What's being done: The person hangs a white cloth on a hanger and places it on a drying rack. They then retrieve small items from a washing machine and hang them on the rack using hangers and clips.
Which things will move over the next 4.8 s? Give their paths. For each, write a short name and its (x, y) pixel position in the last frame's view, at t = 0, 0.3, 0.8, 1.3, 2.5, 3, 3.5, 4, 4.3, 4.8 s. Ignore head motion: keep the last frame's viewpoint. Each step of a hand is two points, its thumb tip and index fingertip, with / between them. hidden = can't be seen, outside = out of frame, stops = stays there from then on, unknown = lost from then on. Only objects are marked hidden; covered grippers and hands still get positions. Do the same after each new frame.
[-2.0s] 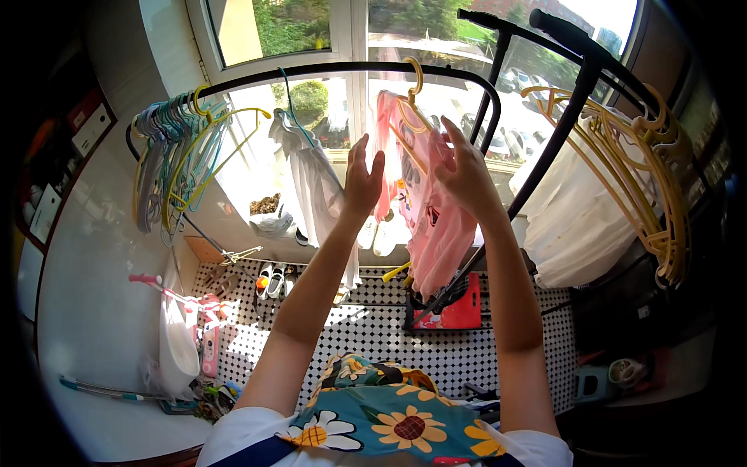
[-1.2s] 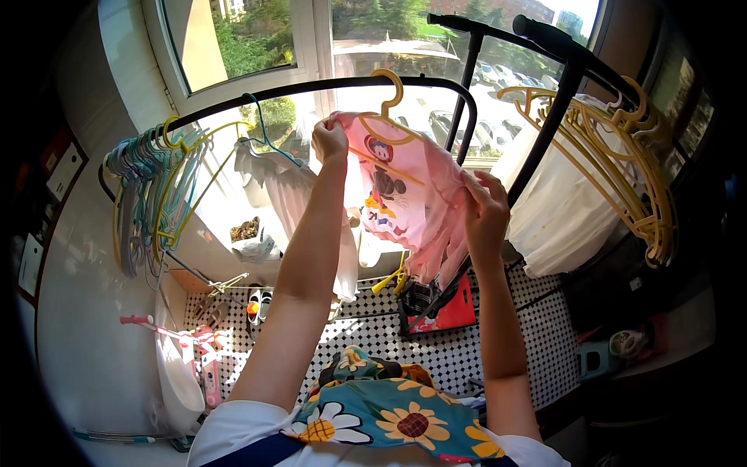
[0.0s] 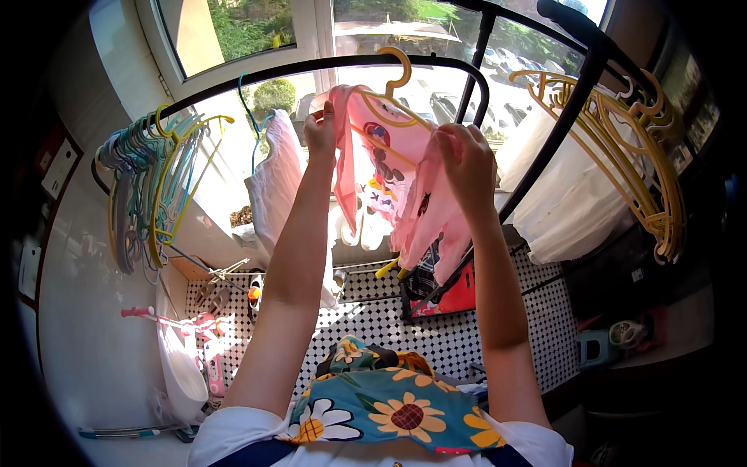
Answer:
pink cartoon top on yellow hanger: (394, 175) (394, 174) (406, 172) (408, 183) (394, 194) (399, 179) stops
white cloth on teal hanger: (275, 187) (275, 187) (275, 187) (275, 187) (319, 205) (341, 203) (341, 203) hidden hidden hidden
left hand: (331, 105)/(327, 113) (353, 158)/(353, 162) (418, 233)/(413, 214) (384, 217)/(381, 216) (314, 162)/(303, 132) (334, 251)/(308, 203) (495, 338)/(517, 329) (556, 361)/(567, 357) (581, 368)/(589, 367) (613, 317)/(618, 316)
right hand: (441, 134)/(444, 133) (443, 140)/(447, 130) (431, 248)/(454, 240) (429, 243)/(431, 238) (402, 162)/(399, 121) (401, 274)/(406, 248) (503, 376)/(513, 366) (521, 411)/(536, 412) (519, 414)/(527, 416) (588, 364)/(592, 364)

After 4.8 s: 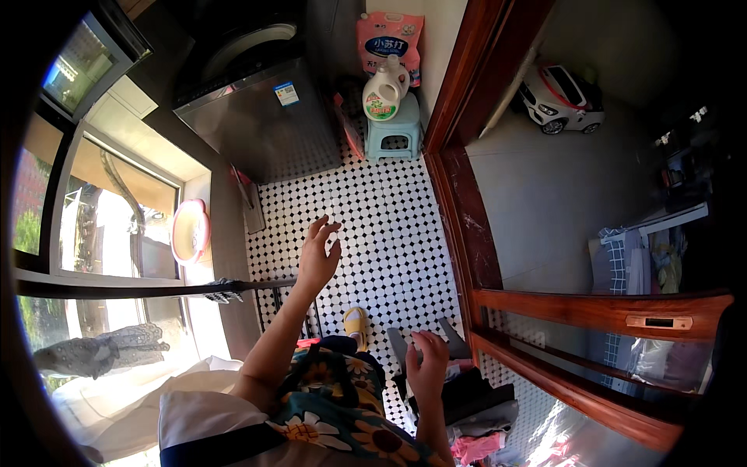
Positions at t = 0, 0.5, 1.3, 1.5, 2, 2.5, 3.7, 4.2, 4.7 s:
bundle of small socks and laundry: hidden hidden hidden hidden hidden hidden (238, 54) (238, 54) (244, 85)
left hand: (337, 241)/(338, 224) (279, 159)/(278, 143) (231, 95)/(225, 90) (231, 84)/(228, 79) (252, 75)/(246, 71) (269, 82)/(260, 82) (238, 62)/(234, 56) (231, 71)/(229, 72) (224, 67)/(216, 76)
right hand: (413, 347)/(416, 335) (361, 220)/(360, 208) (282, 74)/(277, 72) (278, 65)/(274, 64) (282, 52)/(275, 54) (278, 55)/(270, 57) (247, 55)/(240, 56) (256, 78)/(253, 81) (261, 108)/(251, 113)

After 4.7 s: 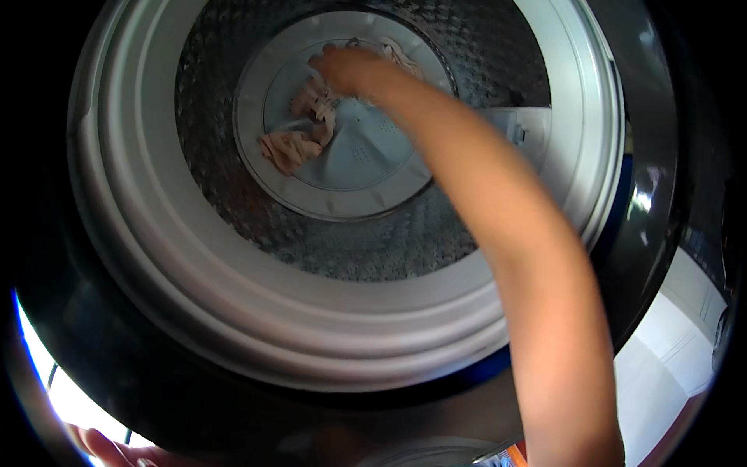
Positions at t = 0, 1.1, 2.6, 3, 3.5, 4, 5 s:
bundle of small socks and laundry: (324, 99) (345, 56) (357, 66) (352, 63) (350, 62) (399, 90) (344, 69)
small pale pink underwear: (292, 146) (310, 89) (351, 85) (354, 85) (347, 85) (410, 85) (351, 82)
left hand: outside/(100, 412) (123, 417)/(93, 304) (303, 142)/(329, 77) (367, 153)/(386, 97) (334, 156)/(346, 100) (298, 162)/(309, 110) (293, 159)/(314, 94)
right hand: (337, 87)/(315, 65) (328, 109)/(322, 89) (362, 97)/(362, 76) (365, 92)/(357, 61) (357, 89)/(354, 64) (399, 103)/(414, 95) (363, 91)/(362, 76)

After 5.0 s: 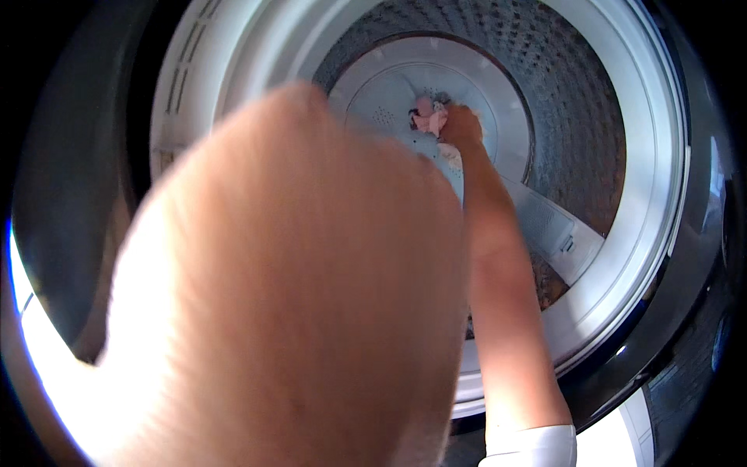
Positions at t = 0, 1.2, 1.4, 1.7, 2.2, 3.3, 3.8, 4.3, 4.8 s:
bundle of small socks and laundry: (438, 123) outside outside outside outside outside (151, 446) (162, 441) (154, 438)
small pale pink underwear: (432, 118) outside outside hidden outside (155, 466) (129, 452) (125, 430) (126, 430)
left hand: (395, 285)/(433, 231) outside outside unknown
right hand: (439, 127)/(442, 111) outside outside unknown

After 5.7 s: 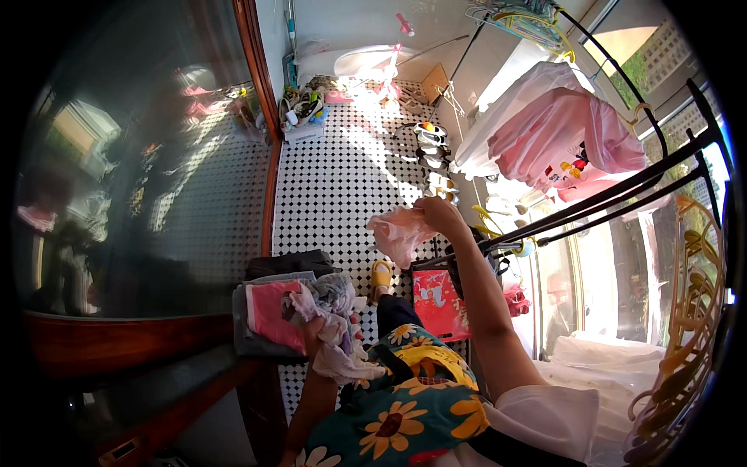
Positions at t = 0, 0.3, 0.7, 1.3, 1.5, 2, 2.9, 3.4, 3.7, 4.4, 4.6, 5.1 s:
bundle of small socks and laundry: (330, 321) (336, 239) (354, 119) (361, 50) (360, 52) (394, 40) (409, 48) (419, 44) (416, 43) (416, 31) (420, 27) (431, 13)
small pale pink underwear: (400, 233) (422, 142) (422, 96) (415, 55) (432, 45) (440, 52) (434, 68) (444, 74) (428, 55) (432, 46) (440, 40) (453, 35)
beige plastic hanger: hidden hidden hidden hidden hidden (530, 24) hidden hidden hidden (547, 26) (542, 21) (516, 38)
left hand: (313, 318)/(343, 307) (318, 235)/(348, 224) (347, 100)/(375, 105) (361, 40)/(378, 50) (364, 44)/(385, 54) (388, 32)/(409, 39) (417, 41)/(420, 53) (426, 35)/(430, 49) (420, 35)/(425, 49) (420, 23)/(425, 37) (424, 20)/(430, 32) (435, 3)/(446, 16)
right hand: (411, 206)/(404, 199) (421, 119)/(416, 123) (412, 78)/(402, 85) (432, 50)/(430, 54) (446, 35)/(441, 36) (472, 60)/(467, 58) (459, 75)/(459, 77) (455, 97)/(454, 98) (502, 32)/(505, 23) (543, 30)/(548, 32) (538, 24)/(545, 26) (500, 36)/(512, 33)

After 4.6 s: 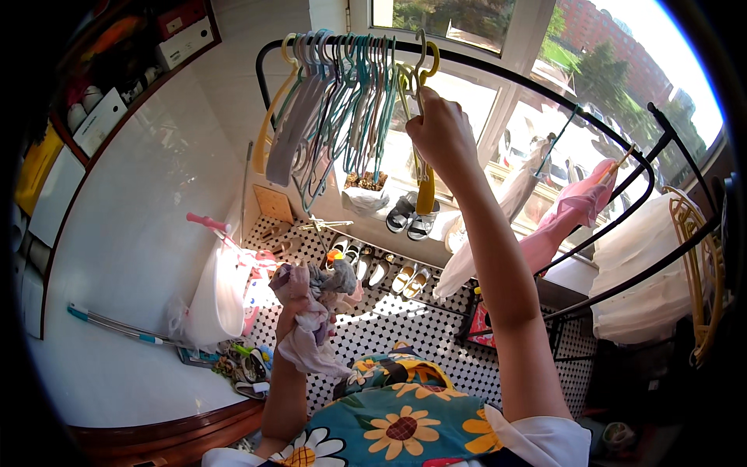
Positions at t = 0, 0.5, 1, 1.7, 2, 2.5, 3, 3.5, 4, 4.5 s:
bundle of small socks and laundry: (310, 309) (293, 280) (289, 263) (323, 278) (352, 316) (279, 272) (323, 361) (336, 379) (346, 371) (349, 343)
small pale pink underwear: (350, 294) (359, 279) (348, 261) (356, 242) (373, 250) (356, 323) (403, 378) (410, 389) (405, 335) (401, 304)
beige plastic hanger: (414, 105) (458, 215) (395, 298) (394, 289) (409, 283) (421, 319) (451, 347) (466, 362) (456, 332) (447, 312)
left hand: (301, 297)/(317, 289) (275, 263)/(301, 251) (267, 245)/(297, 232) (321, 289)/(321, 245) (361, 326)/(366, 283) (271, 271)/(312, 286) (289, 354)/(372, 390) (307, 379)/(393, 400) (323, 402)/(383, 343) (327, 386)/(381, 312)
right hand: (422, 120)/(423, 109) (464, 263)/(470, 234) (428, 329)/(425, 323) (409, 318)/(404, 308) (418, 305)/(412, 300) (446, 322)/(441, 314) (461, 340)/(453, 334) (475, 355)/(464, 348) (465, 338)/(462, 330) (447, 324)/(445, 317)

